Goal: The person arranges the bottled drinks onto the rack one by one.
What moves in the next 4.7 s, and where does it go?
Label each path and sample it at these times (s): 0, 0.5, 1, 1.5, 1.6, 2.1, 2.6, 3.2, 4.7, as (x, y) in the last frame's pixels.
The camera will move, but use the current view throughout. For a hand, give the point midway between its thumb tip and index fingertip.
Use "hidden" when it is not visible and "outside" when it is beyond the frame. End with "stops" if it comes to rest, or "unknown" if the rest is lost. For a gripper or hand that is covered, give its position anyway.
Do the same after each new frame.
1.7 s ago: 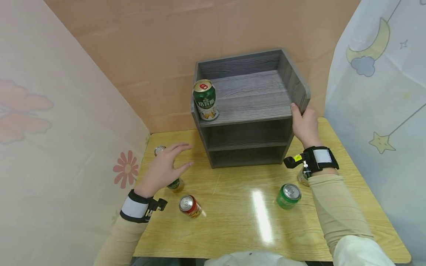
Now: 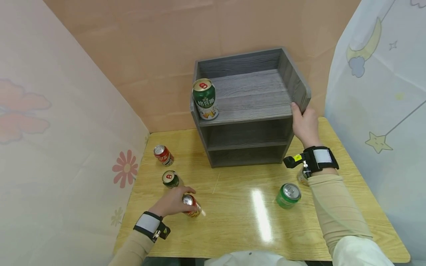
red and yellow drink can: (192, 205) (193, 205) (193, 203) (194, 188) (194, 185) (198, 177) (203, 168) (210, 161) (219, 142)
left hand: (199, 204) (198, 210) (197, 206) (197, 190) (197, 187) (202, 179) (207, 169) (216, 159) (227, 141)

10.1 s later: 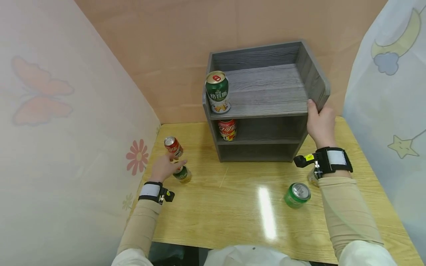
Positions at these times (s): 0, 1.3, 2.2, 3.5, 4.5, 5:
dark green and gold kvass can: (182, 173) (182, 172) (182, 169) (179, 141) (176, 112) (177, 93)
left hand: (183, 161) (185, 171) (183, 167) (181, 139) (177, 107) (180, 88)

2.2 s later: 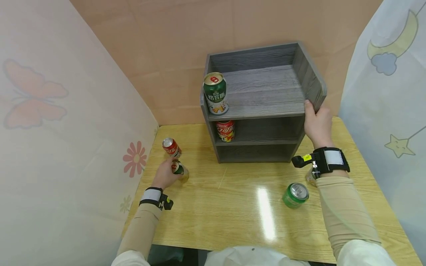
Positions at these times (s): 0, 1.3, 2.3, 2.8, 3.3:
dark green and gold kvass can: (180, 171) (177, 142) (174, 113) (175, 95) (193, 77)
left hand: (182, 168) (180, 140) (175, 108) (178, 89) (196, 71)

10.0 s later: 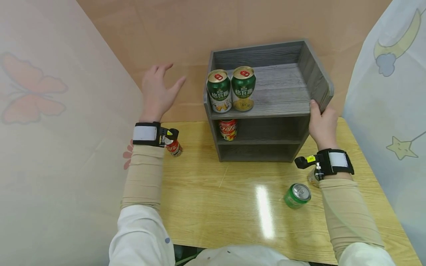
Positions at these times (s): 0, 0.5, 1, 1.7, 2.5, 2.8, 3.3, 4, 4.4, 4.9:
red cola can: (174, 148) (174, 148) (174, 148) (174, 148) (176, 146) (175, 146) (176, 149) (179, 154) stops
left hand: (181, 68) (174, 90) (173, 111) (174, 130) (177, 141) (176, 143) (175, 143) (179, 149) (182, 150) (182, 152)

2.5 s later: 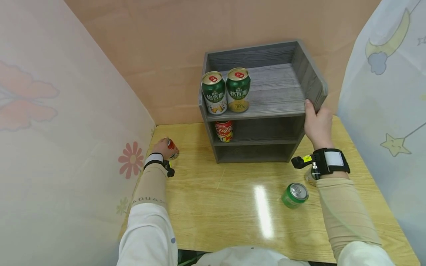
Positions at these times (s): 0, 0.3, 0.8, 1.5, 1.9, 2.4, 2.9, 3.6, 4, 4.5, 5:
red cola can: (172, 149) (171, 149) (172, 152) (175, 157) (177, 157) (178, 158) (179, 159) (184, 155) (187, 152) (193, 151) (199, 152)
left hand: (174, 144) (172, 146) (171, 146) (175, 152) (179, 153) (179, 154) (180, 154) (186, 151) (190, 150) (197, 149) (203, 150)

